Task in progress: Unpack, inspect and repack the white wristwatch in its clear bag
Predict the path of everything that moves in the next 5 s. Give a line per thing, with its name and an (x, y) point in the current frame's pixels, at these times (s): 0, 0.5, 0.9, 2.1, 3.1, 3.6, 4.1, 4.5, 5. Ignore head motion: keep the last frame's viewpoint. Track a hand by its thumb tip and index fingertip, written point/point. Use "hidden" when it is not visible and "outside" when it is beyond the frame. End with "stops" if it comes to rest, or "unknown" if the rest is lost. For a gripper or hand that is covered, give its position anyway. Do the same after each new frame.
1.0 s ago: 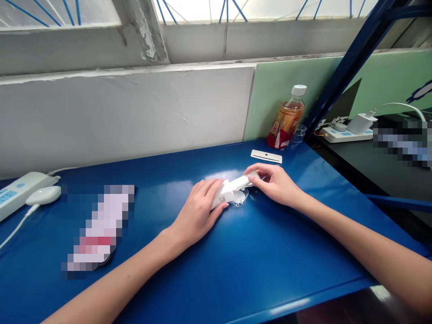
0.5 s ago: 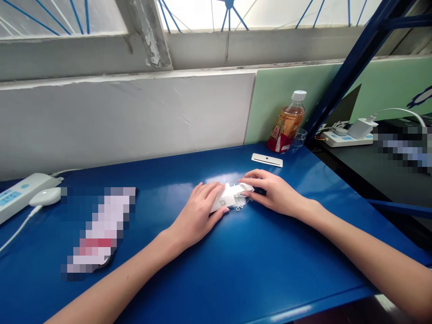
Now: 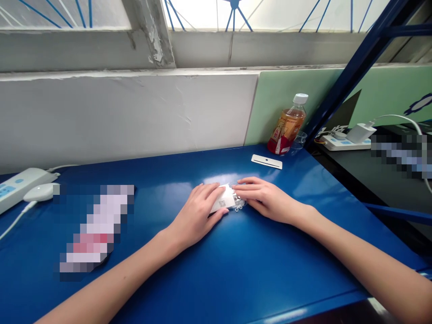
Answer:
left hand: (226, 208)/(227, 190) (227, 209)/(229, 191) (225, 208)/(229, 190) (227, 213)/(223, 187) (227, 213)/(219, 186) (226, 213)/(220, 187) (225, 211)/(215, 184) (225, 212)/(217, 185) (226, 214)/(222, 189)
right hand: (246, 197)/(233, 197) (250, 200)/(238, 198) (249, 206)/(236, 174) (242, 205)/(229, 191) (231, 226)/(227, 193) (236, 215)/(230, 196) (234, 221)/(227, 196) (233, 221)/(227, 202) (248, 194)/(229, 186)

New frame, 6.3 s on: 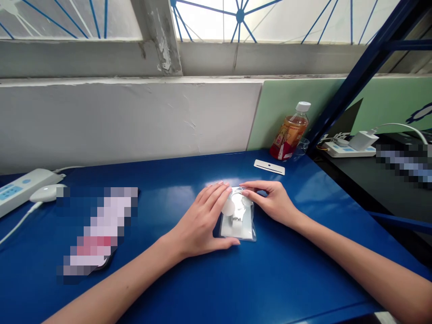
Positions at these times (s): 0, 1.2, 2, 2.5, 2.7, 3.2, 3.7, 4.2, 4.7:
white wristwatch: (238, 208) (232, 203) (233, 202) (232, 201) (232, 202) (232, 201) (230, 198) (234, 201) (235, 200)
clear plastic bag with white label and round tag: (238, 216) (234, 208) (233, 208) (233, 208) (233, 208) (233, 206) (226, 200) (229, 203) (229, 203)
left hand: (238, 242)/(235, 189) (232, 228)/(223, 187) (219, 208)/(217, 193) (231, 233)/(221, 188) (231, 233)/(219, 187) (226, 224)/(221, 186) (222, 213)/(224, 190) (226, 221)/(217, 189) (225, 221)/(217, 191)
right hand: (243, 192)/(239, 187) (244, 231)/(234, 189) (243, 231)/(234, 188) (247, 232)/(238, 183) (246, 232)/(236, 183) (244, 220)/(236, 186) (246, 209)/(243, 207) (248, 214)/(239, 188) (249, 213)/(240, 186)

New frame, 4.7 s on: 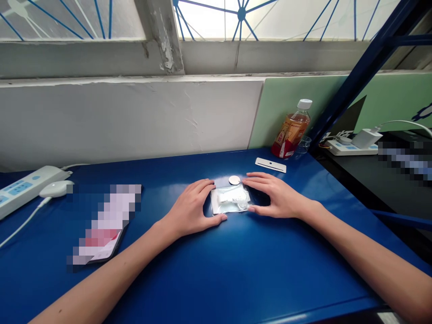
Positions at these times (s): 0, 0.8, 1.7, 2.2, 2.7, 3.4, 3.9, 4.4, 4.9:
left hand: (226, 217)/(218, 188) (217, 203)/(221, 183) (226, 218)/(222, 191) (227, 217)/(228, 187) (226, 216)/(228, 189) (224, 214)/(228, 189) (220, 213)/(223, 190) (235, 218)/(233, 191) (235, 215)/(234, 191)
right hand: (249, 210)/(241, 183) (252, 197)/(244, 191) (247, 214)/(239, 183) (244, 205)/(237, 185) (248, 198)/(235, 182) (253, 194)/(239, 190) (251, 203)/(240, 192) (246, 211)/(239, 198) (247, 206)/(241, 200)

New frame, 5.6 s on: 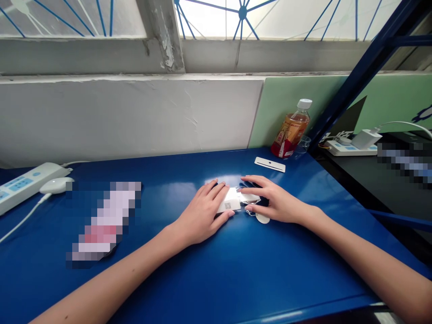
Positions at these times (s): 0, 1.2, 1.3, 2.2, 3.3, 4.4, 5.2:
white wristwatch: (250, 198) (259, 184) (262, 183) (241, 176) (233, 183) (234, 187) (235, 181)
clear plastic bag with white label and round tag: (229, 200) (230, 199) (229, 199) (229, 201) (217, 195) stops
left hand: (234, 213)/(232, 188) (232, 210)/(231, 188) (233, 211)/(231, 189) (231, 213)/(232, 188) (238, 194)/(254, 203) (239, 197)/(255, 207) (237, 193)/(252, 203)
right hand: (249, 209)/(239, 192) (256, 185)/(246, 181) (263, 178)/(250, 179) (234, 153)/(221, 153) (235, 158)/(217, 164) (236, 160)/(214, 171) (238, 154)/(218, 161)

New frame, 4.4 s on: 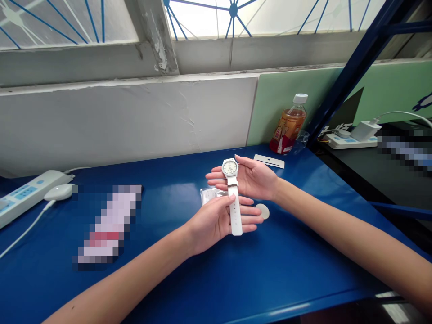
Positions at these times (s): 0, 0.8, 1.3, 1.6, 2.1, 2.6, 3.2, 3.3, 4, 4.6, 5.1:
left hand: (238, 195)/(254, 204) (236, 191)/(251, 200) (235, 194)/(250, 198) (235, 195)/(250, 200) (232, 188)/(243, 192) (240, 194)/(255, 202) (241, 196)/(256, 200) (242, 197)/(258, 201) (243, 199)/(256, 201) (240, 195)/(254, 201) (237, 194)/(252, 199)
right hand: (234, 158)/(212, 170) (236, 153)/(216, 161) (241, 146)/(215, 164) (241, 148)/(214, 164) (236, 157)/(218, 157) (232, 153)/(222, 157) (229, 167)/(215, 164) (229, 167)/(215, 166) (233, 157)/(215, 166) (236, 153)/(215, 160) (236, 153)/(215, 159)

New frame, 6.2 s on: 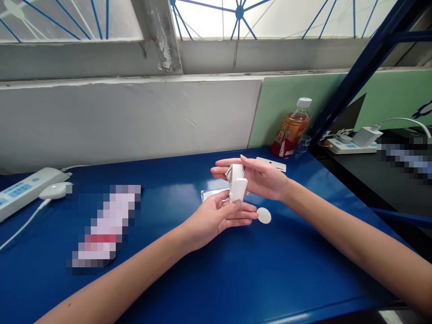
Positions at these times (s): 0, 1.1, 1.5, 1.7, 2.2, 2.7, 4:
white wristwatch: (236, 183) (228, 175) (229, 187) (237, 197) (250, 188) (241, 194) hidden
clear plastic bag with white label and round tag: (216, 196) (216, 196) (216, 196) (216, 196) (228, 201) stops
left hand: (246, 199)/(248, 197) (233, 185)/(239, 189) (224, 195)/(232, 193) (233, 206)/(241, 191) (232, 212)/(230, 192) stops
right hand: (237, 159)/(218, 165) (250, 144)/(229, 149) (251, 190)/(242, 166) (255, 201)/(244, 193) (259, 183)/(253, 178) (252, 193)/(248, 188) (247, 199)/(240, 199)

